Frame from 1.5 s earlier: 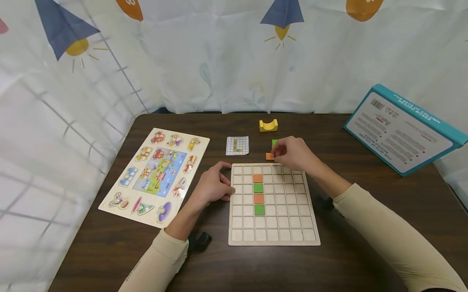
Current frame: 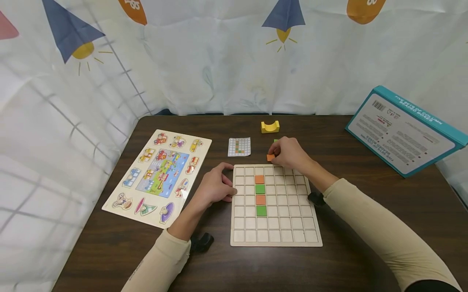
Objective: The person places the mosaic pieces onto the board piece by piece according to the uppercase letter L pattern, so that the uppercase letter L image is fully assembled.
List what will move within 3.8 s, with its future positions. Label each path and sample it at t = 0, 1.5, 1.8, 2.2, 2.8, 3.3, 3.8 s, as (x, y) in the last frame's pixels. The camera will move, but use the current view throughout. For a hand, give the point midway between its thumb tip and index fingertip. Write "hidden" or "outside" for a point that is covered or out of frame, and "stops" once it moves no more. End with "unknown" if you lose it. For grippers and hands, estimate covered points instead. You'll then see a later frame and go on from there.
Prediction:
orange square mosaic tile: (271, 157) (273, 162) (273, 166) (274, 173) (273, 183) (269, 193) (268, 200)
right hand: (265, 158) (267, 163) (268, 168) (268, 176) (266, 186) (263, 196) (261, 204)

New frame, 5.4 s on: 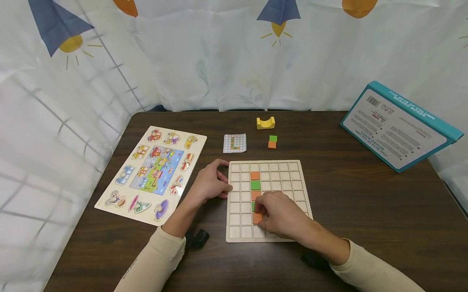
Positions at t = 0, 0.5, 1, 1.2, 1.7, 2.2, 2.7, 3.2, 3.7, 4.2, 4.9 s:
right hand: (254, 223) (253, 222) (252, 220) (252, 219) (257, 208) (264, 189) (270, 166) (274, 148) (272, 141) (269, 138) (266, 139)

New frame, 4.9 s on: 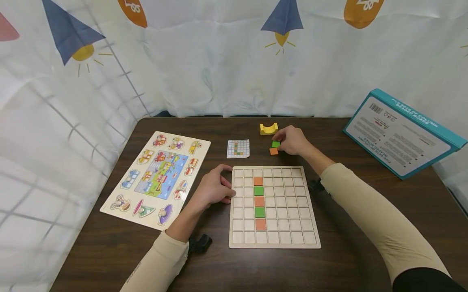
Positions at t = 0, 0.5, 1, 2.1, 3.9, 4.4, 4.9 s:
green square mosaic tile: (276, 144) (277, 144) (278, 145) (281, 159) (274, 215) (273, 222) (272, 223)
right hand: (269, 144) (271, 144) (272, 145) (275, 160) (269, 219) (270, 225) (270, 228)

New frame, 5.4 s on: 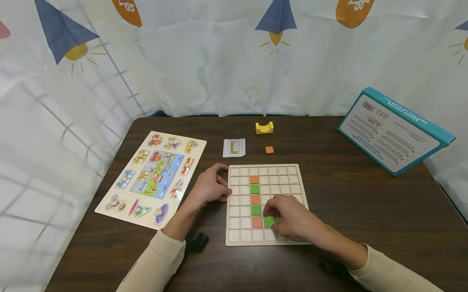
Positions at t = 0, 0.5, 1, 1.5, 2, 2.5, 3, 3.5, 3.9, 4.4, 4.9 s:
right hand: (265, 226) (265, 226) (266, 218) (269, 190) (271, 158) (267, 149) (263, 149) (262, 150) (262, 150) (265, 149) (267, 153)

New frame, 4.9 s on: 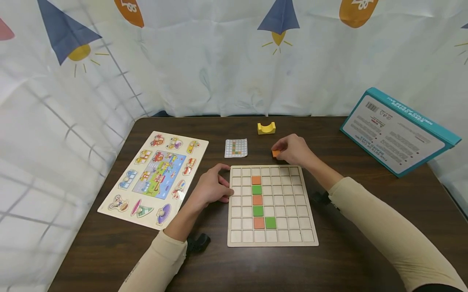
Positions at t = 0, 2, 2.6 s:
orange square mosaic tile: (276, 153) (280, 201) (281, 215)
right hand: (269, 154) (273, 205) (275, 219)

